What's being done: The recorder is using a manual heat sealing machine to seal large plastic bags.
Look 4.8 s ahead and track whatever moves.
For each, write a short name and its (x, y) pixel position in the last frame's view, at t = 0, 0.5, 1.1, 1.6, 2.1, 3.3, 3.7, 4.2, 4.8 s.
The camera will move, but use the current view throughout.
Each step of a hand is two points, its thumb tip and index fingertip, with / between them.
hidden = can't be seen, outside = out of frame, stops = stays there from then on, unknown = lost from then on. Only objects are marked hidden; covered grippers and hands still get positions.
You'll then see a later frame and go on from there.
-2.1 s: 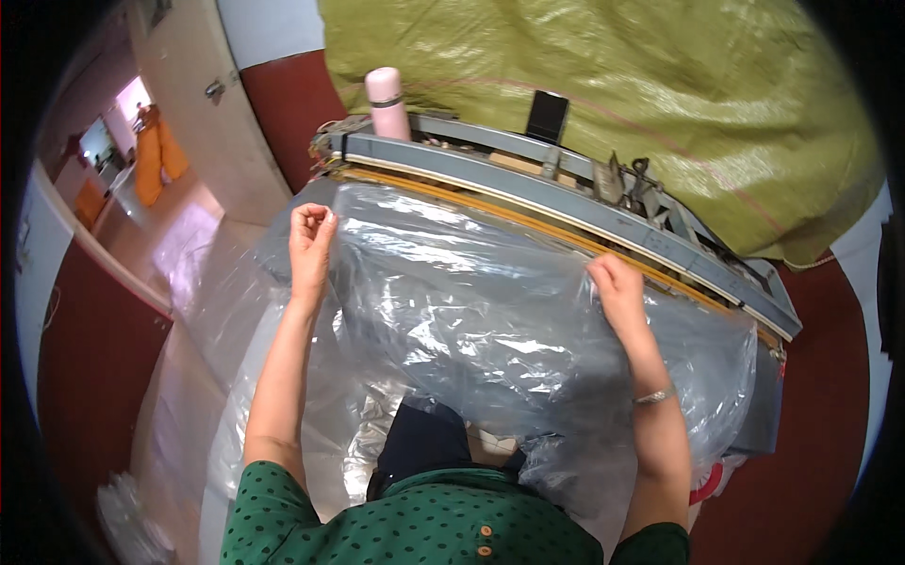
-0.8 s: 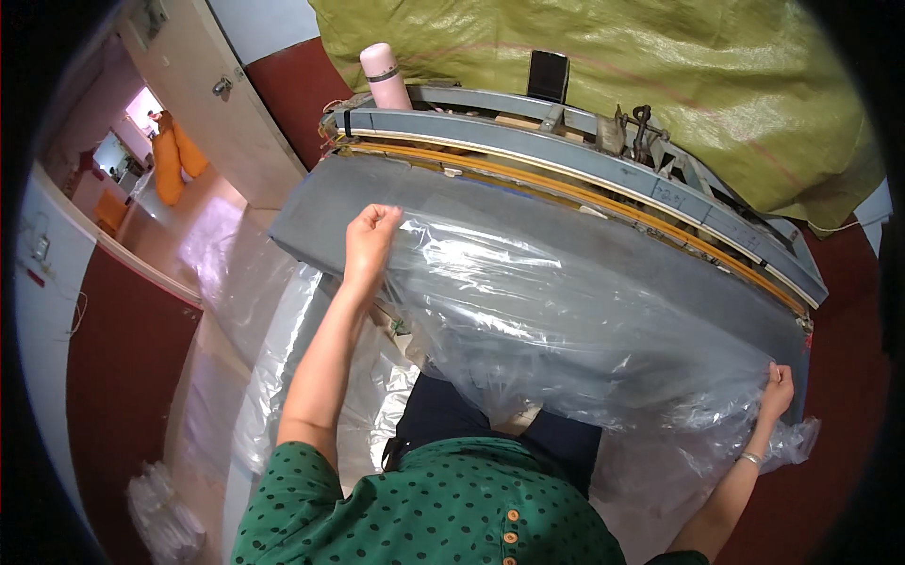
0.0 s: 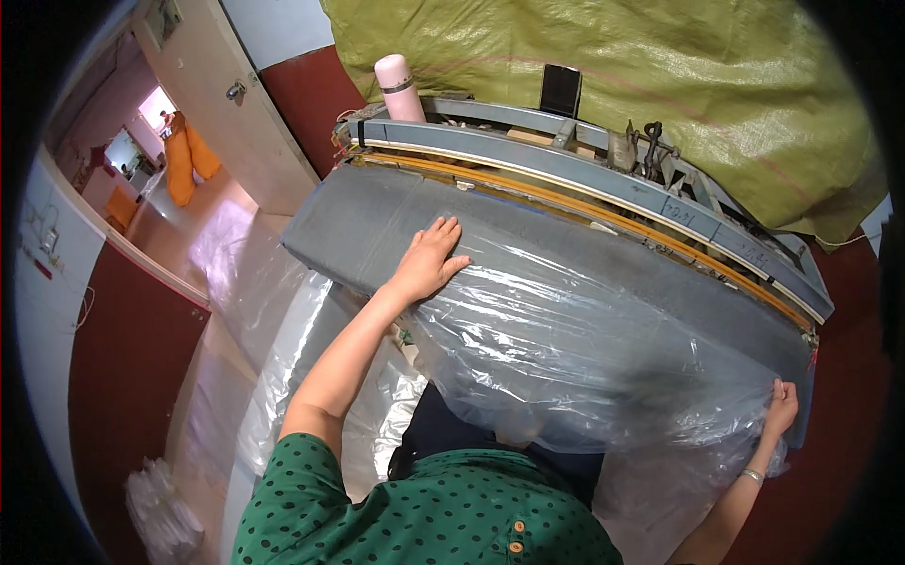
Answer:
large clear plastic bag: (587, 360) (584, 331) (635, 283) (712, 293) (647, 390) hidden (698, 558) (651, 528) (672, 545)
left hand: (464, 258)/(457, 225) (442, 198)/(440, 200) (417, 163)/(413, 168) (428, 181)/(423, 180) (445, 356)/(443, 344) (420, 328)/(424, 329) (407, 343)/(412, 340) (472, 331)/(478, 309) (445, 362)/(452, 337)
right hand: (780, 380)/(781, 392) (797, 377)/(793, 378) (779, 305)/(778, 313) (813, 356)/(817, 352) (661, 469)/(656, 472) unknown

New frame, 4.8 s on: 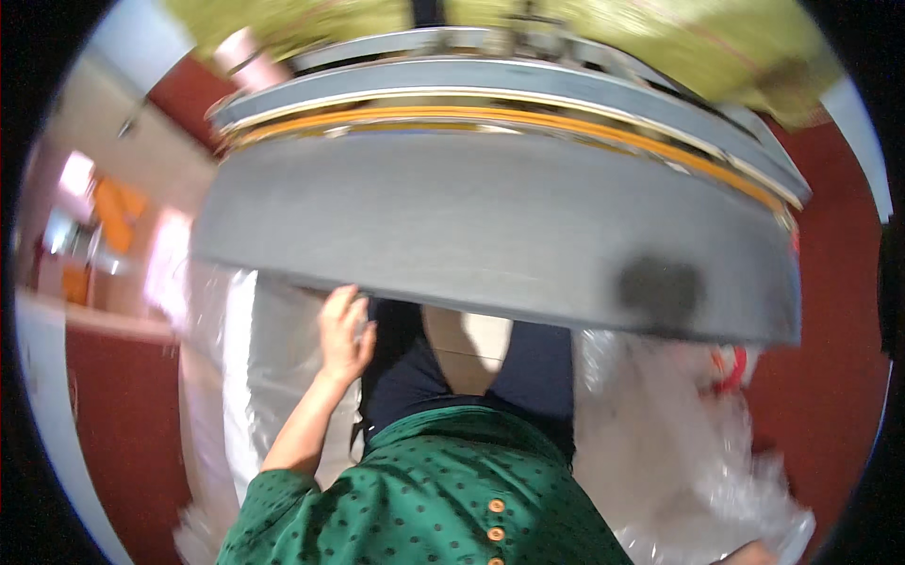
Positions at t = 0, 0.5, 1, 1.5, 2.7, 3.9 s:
large clear plastic bag: (679, 459) (634, 434) stops
large clear plastic bag: hidden (253, 370) (263, 386) (283, 385) (357, 235) (466, 246)
left hand: (369, 323)/(363, 296) (252, 334)/(249, 328) (401, 372)/(402, 372) (446, 366)/(444, 337) (224, 180)/(215, 172) (234, 194)/(223, 184)
right hand: (771, 543)/(776, 549) (628, 348)/(631, 330) (452, 347)/(446, 321) (495, 355)/(497, 353) (722, 252)/(722, 254) (718, 255)/(745, 242)

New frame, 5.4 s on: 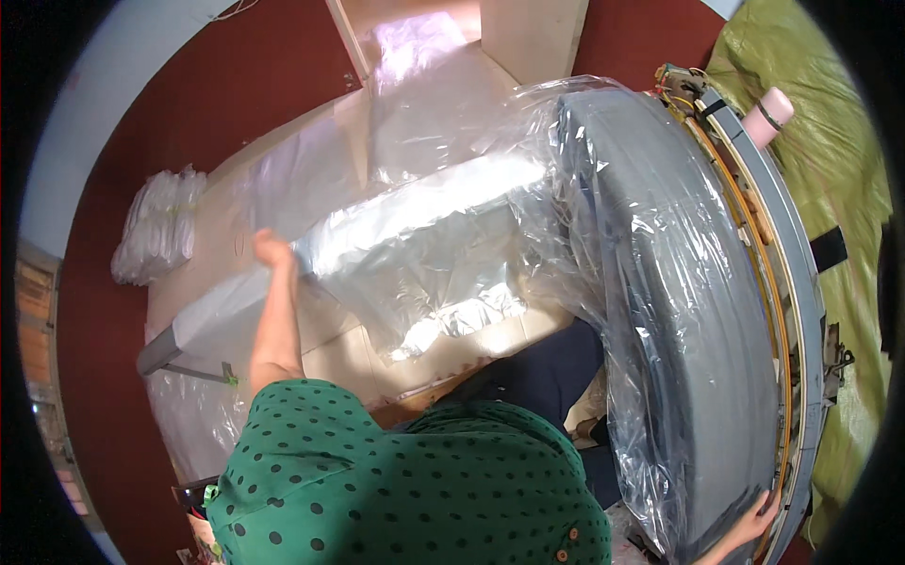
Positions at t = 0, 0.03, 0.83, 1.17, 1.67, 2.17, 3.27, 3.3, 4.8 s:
large clear plastic bag: (573, 233) (577, 233) (711, 395) (719, 501) (672, 476) (679, 460) (652, 365) (652, 364) (705, 421)
left hand: (263, 231)/(267, 231) (284, 216)/(288, 216) (776, 190)/(781, 184) (796, 303)/(795, 296) (734, 305)/(725, 305) (736, 315)/(726, 314) (682, 190)/(677, 183) (683, 190)/(677, 183) (669, 107)/(663, 112)
right hand: (769, 494)/(780, 490) (769, 487)/(779, 483) (680, 545)/(686, 543) unknown

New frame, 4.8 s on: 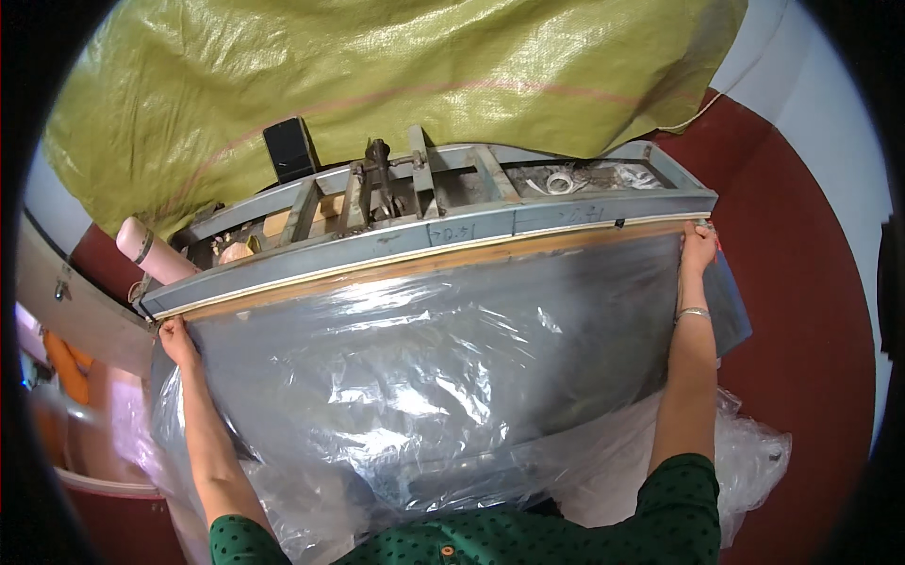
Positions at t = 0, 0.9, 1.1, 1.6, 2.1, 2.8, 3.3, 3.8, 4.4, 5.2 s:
large clear plastic bag: (431, 388) (335, 463) (318, 500) (362, 494) (337, 501) (487, 437) (505, 422) (436, 458) (397, 426) (403, 424)
left hand: (173, 315)/(176, 323) (182, 405)/(184, 404) (193, 454)/(194, 451) (306, 513)/(313, 506) (104, 411)/(96, 404) (186, 334)/(182, 327) (662, 384)/(657, 380) (346, 520)/(351, 519) (274, 394)/(253, 358) (260, 327)/(255, 328)
right hand: (692, 223)/(692, 227) (747, 246)/(755, 233) (375, 349)/(360, 300) (495, 327)/(501, 325) (768, 294)/(765, 302) (728, 293)/(735, 299) (726, 290)/(728, 296) (727, 289)/(732, 291) (731, 285)/(735, 289) (783, 306)/(779, 301)

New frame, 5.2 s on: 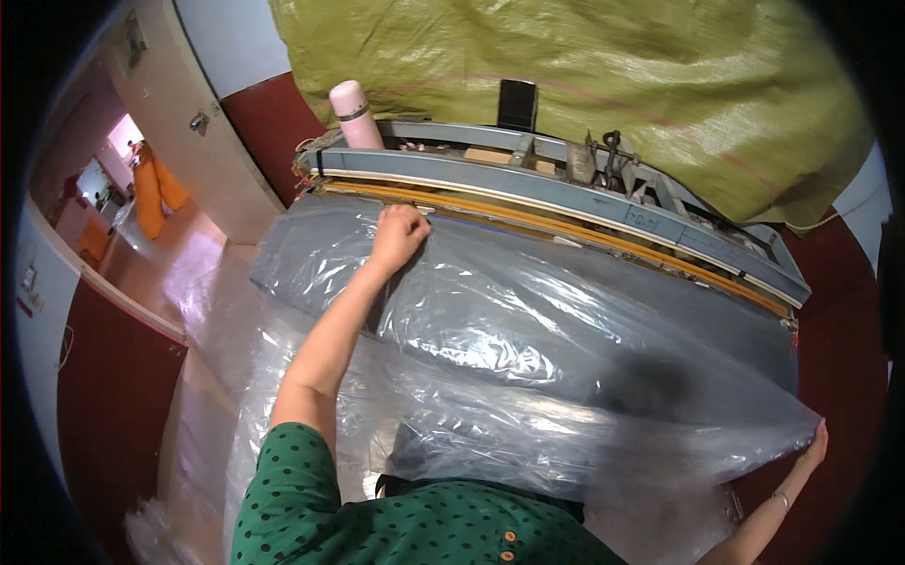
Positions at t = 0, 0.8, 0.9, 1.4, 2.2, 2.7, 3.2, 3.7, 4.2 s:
large clear plastic bag: (509, 367) (551, 355) (553, 350) (491, 333) (517, 390) (540, 375) (547, 347) (551, 350) (567, 363)
left hand: (428, 228)/(422, 227) (348, 189)/(345, 194) (339, 191)/(336, 193) (319, 202)/(318, 199) (456, 337)/(448, 293) (462, 267)/(457, 254) (405, 197)/(406, 203) (393, 192)/(393, 197) (461, 229)/(461, 239)
right hand: (823, 421)/(821, 418) (780, 316)/(779, 321) (788, 320)/(789, 323) (650, 235)/(659, 224) (772, 369)/(772, 377) (784, 379)/(780, 382) (760, 309)/(758, 313) (755, 298)/(757, 302) (797, 372)/(795, 377)

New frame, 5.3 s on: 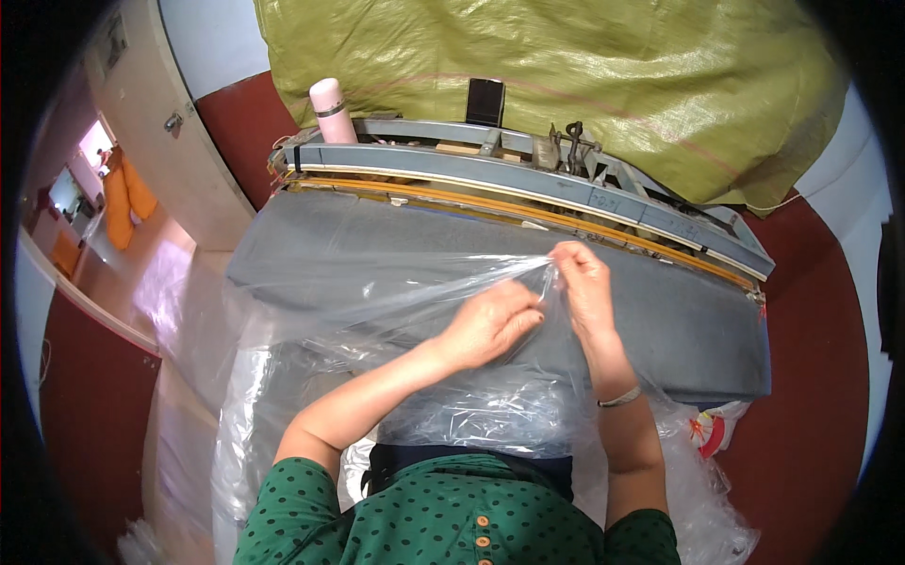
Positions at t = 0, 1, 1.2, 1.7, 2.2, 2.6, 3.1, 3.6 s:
large clear plastic bag: (431, 360) (455, 337) (456, 332) (472, 335) (485, 332) (530, 326) (536, 323) (497, 323)
left hand: (539, 318)/(539, 305) (324, 256)/(319, 229) (324, 247)/(316, 225) (403, 235)/(400, 219) (390, 204)/(387, 209) (333, 188)/(334, 196) (328, 183)/(324, 191) (341, 198)/(339, 196)
right hand: (560, 248)/(552, 251) (762, 349)/(764, 354) (762, 352)/(764, 358) (783, 375)/(779, 373) (792, 375)/(792, 372) (742, 283)/(738, 287) (748, 288)/(748, 293) (685, 230)/(691, 224)

